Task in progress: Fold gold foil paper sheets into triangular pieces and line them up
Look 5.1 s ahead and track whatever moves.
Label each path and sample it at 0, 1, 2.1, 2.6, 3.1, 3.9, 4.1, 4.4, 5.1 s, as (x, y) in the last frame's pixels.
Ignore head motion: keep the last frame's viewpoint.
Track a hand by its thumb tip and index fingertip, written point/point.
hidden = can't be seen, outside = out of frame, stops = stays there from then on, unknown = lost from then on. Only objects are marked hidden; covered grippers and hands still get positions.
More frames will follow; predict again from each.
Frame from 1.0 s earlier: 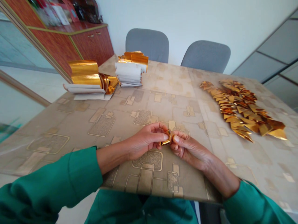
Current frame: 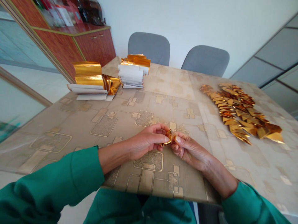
small folded gold foil piece: (168, 138) (171, 126) (190, 107) (182, 94) (180, 88) (178, 82) stops
gold foil sheet with white back: hidden hidden hidden hidden hidden (92, 82) (92, 82) (93, 81) (165, 133)
left hand: (171, 140)/(169, 132) (166, 128)/(167, 123) (146, 121)/(148, 118) (136, 113)/(139, 114) (134, 110)/(137, 112) (93, 86)/(92, 89) unknown
right hand: (176, 140)/(173, 137) (179, 130)/(176, 123) (187, 110)/(187, 102) (183, 99)/(180, 92) (180, 90)/(181, 86) unknown

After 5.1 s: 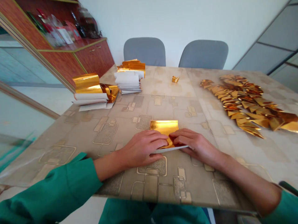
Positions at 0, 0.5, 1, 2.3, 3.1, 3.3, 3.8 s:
gold foil sheet with white back: (166, 135) (168, 137) (169, 134) (175, 145) (169, 134) stops
left hand: (164, 156)/(167, 148) (161, 149)/(164, 146) (161, 139)/(161, 141) (155, 136)/(168, 132) (163, 147)/(162, 146) (161, 147)/(160, 144) (159, 136)/(162, 128)
right hand: (176, 146)/(172, 146) (182, 146)/(175, 145) (180, 147)/(174, 143) (181, 135)/(177, 119) (176, 147)/(177, 147) (179, 145)/(179, 149) (179, 133)/(181, 136)

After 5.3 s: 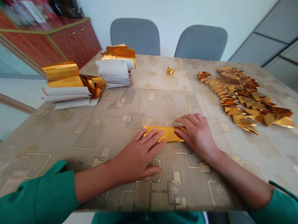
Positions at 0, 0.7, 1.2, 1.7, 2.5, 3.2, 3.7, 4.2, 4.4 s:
left hand: (161, 170)/(165, 143) (157, 169)/(164, 141) (139, 159)/(148, 143) (146, 143)/(149, 144) (146, 139)/(145, 140) (151, 143)/(151, 144) (152, 136)/(146, 137) (150, 136)/(143, 136) (150, 136)/(143, 136)
right hand: (176, 129)/(175, 125) (183, 151)/(179, 144) (188, 151)/(181, 144) (176, 147)/(172, 143) (156, 138)/(159, 143) (161, 148)/(163, 149) (161, 138)/(166, 145) stops

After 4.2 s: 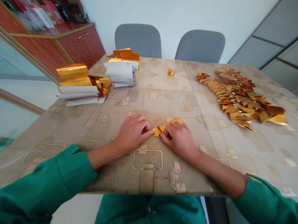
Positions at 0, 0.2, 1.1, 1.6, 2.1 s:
left hand: (153, 131)/(146, 131) (152, 131)/(146, 131) (147, 141)/(154, 137) (147, 139)/(154, 134) (147, 140)/(156, 136)

